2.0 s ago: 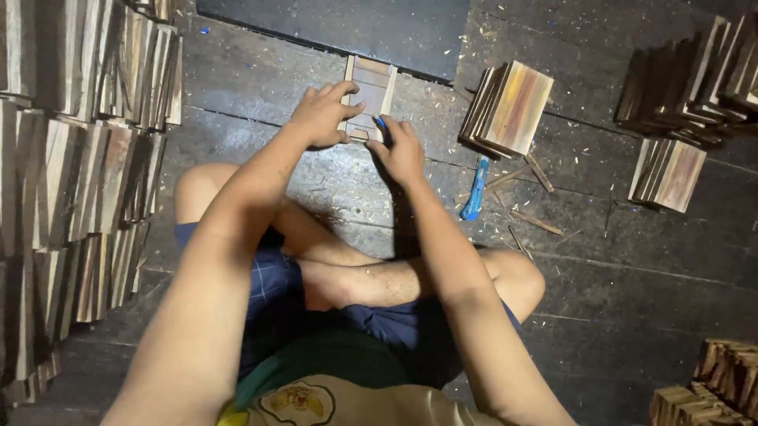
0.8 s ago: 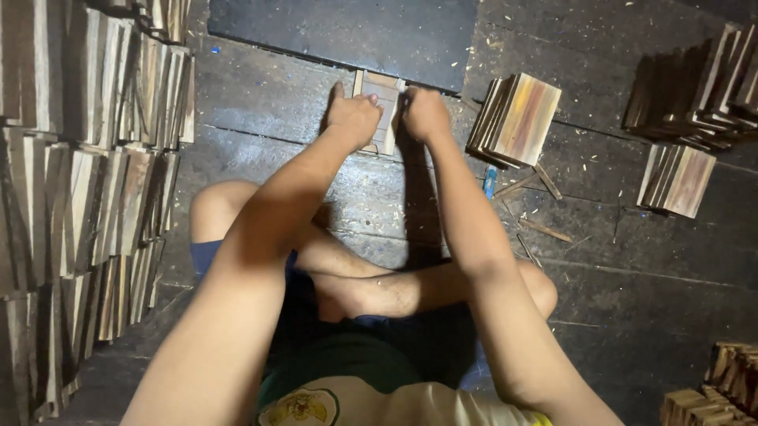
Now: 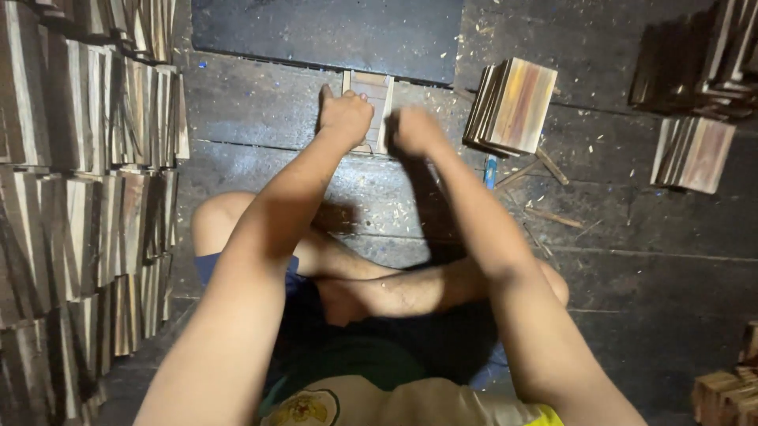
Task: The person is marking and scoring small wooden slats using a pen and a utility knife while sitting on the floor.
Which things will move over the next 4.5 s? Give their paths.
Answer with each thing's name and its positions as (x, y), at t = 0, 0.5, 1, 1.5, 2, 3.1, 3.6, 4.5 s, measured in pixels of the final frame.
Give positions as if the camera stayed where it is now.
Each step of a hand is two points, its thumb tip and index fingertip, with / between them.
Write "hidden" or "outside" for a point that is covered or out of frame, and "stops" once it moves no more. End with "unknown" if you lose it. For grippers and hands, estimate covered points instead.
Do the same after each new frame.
blue pen: hidden hidden (400, 147) (364, 150) (361, 151) (369, 153) (366, 156) (394, 127)
left hand: (355, 122)/(364, 117) (359, 134)/(366, 117) (362, 140)/(365, 108) (352, 129)/(368, 104) (349, 122)/(367, 104) (345, 124)/(364, 103) (347, 128)/(364, 103) (351, 118)/(367, 115)
right hand: (403, 134)/(394, 133) (402, 124)/(395, 125) (407, 154)/(400, 144) (373, 159)/(363, 148) (373, 160)/(364, 159) (374, 161)/(371, 157) (373, 164)/(368, 160) (403, 138)/(394, 120)

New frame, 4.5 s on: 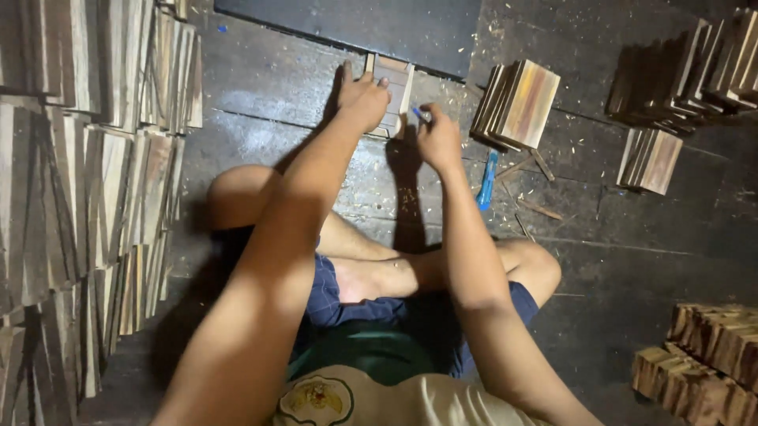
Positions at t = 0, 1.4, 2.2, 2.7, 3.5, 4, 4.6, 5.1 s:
blue pen: (419, 115) hidden (369, 163) (385, 151) (399, 152) (396, 147) (435, 121) (405, 54)
left hand: (375, 103)/(387, 102) (376, 96)/(383, 84) (366, 108)/(389, 97) (362, 115)/(389, 100) (363, 111)/(392, 101) (366, 109)/(393, 97) (371, 108)/(389, 98) (371, 106)/(385, 98)
right hand: (427, 127)/(419, 108) (401, 169)/(399, 170) (373, 169)/(365, 160) (383, 156)/(383, 142) (396, 146)/(397, 147) (394, 142)/(393, 144) (431, 118)/(431, 118) (394, 55)/(398, 54)

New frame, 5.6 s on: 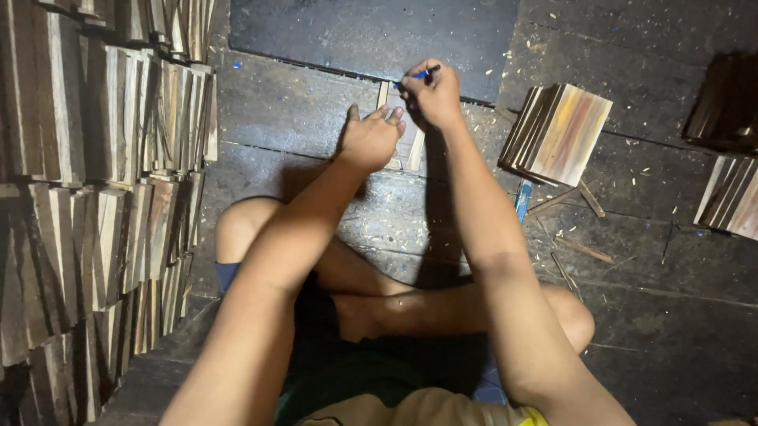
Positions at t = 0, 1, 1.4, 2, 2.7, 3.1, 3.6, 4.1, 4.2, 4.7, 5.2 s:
blue pen: (420, 76) (418, 88) (407, 97) (416, 87) (422, 68) (424, 68) (426, 68) (429, 69) (429, 69) (417, 65) (455, 96)
left hand: (380, 137)/(402, 124) (385, 133)/(401, 125) (389, 140)/(395, 131) (395, 129)/(398, 127) (388, 133)/(399, 126) (389, 136)/(397, 127) (422, 127)/(411, 109) (381, 134)/(383, 121) (389, 128)/(394, 125) (391, 129)/(399, 128) (417, 139)/(414, 127)
right hand: (406, 78)/(409, 79) (404, 89)/(415, 91) (395, 91)/(405, 102) (398, 90)/(413, 90) (424, 87)/(424, 82) (419, 82)/(410, 79) (415, 84)/(413, 78) (419, 87)/(415, 79) (428, 84)/(427, 82) (397, 72)/(410, 70) (441, 94)/(451, 88)

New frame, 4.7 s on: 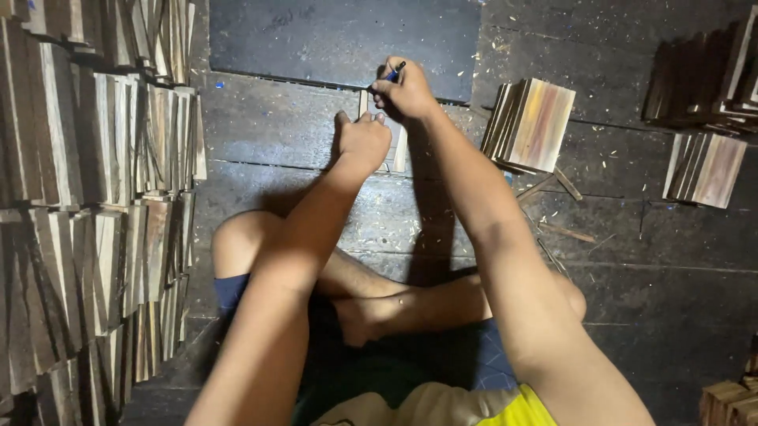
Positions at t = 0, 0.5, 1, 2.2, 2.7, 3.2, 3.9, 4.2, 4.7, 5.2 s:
blue pen: (393, 75) (432, 100) (365, 134) (369, 118) (371, 120) (371, 124) (472, 166) (468, 163) (438, 150) (490, 201)
thin gray lined template: (383, 136) (375, 134) (375, 109) hidden hidden hidden (387, 132) (325, 131) (304, 133) (304, 133)
brown wooden slat with pale edges: (383, 133) (383, 133) (383, 133) (383, 133) (383, 133) (383, 133) (383, 133) (383, 133) (394, 132) (432, 168)
left hand: (374, 137)/(381, 135) (400, 144)/(395, 133) (403, 153)/(395, 137) (419, 169)/(427, 138) (430, 177)/(414, 154) (430, 171)/(427, 162) (409, 155)/(400, 122) (347, 148)/(329, 126) (401, 155)/(360, 124) (370, 170)/(387, 161)
right hand: (374, 82)/(387, 80) (418, 100)/(427, 93) (355, 149)/(354, 141) (369, 120)/(359, 121) (366, 128)/(355, 130) (359, 143)/(357, 135) (456, 158)/(462, 164) (456, 163)/(457, 172) (411, 154)/(422, 142) (454, 208)/(479, 170)

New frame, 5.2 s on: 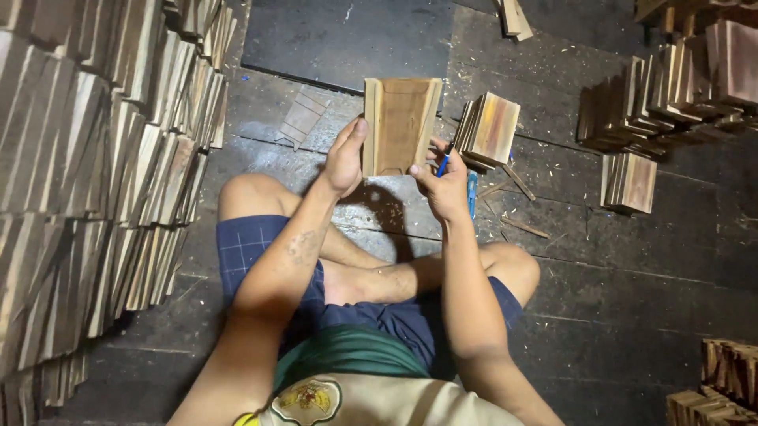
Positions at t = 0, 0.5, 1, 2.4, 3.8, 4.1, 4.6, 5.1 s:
blue pen: (444, 163) (451, 195) (401, 227) (438, 261) (416, 219) (420, 225) (416, 233) hidden
brown wooden slat with pale edges: (399, 127) (403, 151) (356, 168) hidden hidden hidden hidden hidden
blue utility knife: (471, 194) (471, 194) (471, 194) (471, 194) (472, 209) (448, 243) (439, 245) (443, 251)
left hand: (353, 122)/(366, 119) (362, 154)/(380, 168) (368, 221)/(291, 155) (20, 250)/(22, 259) (416, 218)/(422, 191) (419, 232)/(425, 205) (417, 241)/(424, 214) (413, 244)/(425, 226)
right hand: (416, 167)/(436, 140) (413, 198)/(437, 166) (364, 240)/(391, 203) (445, 251)/(428, 246) (460, 213)/(469, 196) (445, 249)/(445, 226) (436, 252)/(435, 223) (436, 259)/(438, 226)

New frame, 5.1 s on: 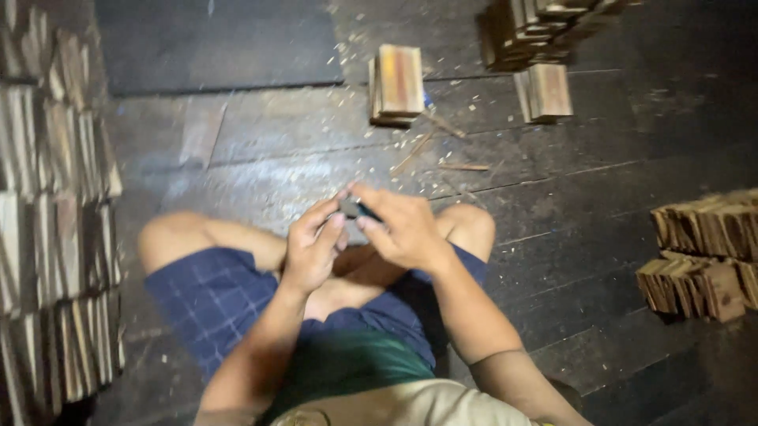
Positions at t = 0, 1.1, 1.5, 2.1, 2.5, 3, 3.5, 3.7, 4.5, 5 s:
blue utility knife: (361, 211) (349, 216) (350, 216) (355, 218) (354, 219) (353, 219) stops
left hand: (339, 216)/(345, 194) (328, 217)/(329, 198) (328, 219)/(328, 201) (331, 220)/(333, 201) (328, 221)/(331, 203) (330, 221)/(332, 201) (330, 220)/(331, 210) stops
right hand: (359, 221)/(349, 188) (345, 223)/(331, 193) (345, 222)/(332, 193) (349, 224)/(339, 196) stops

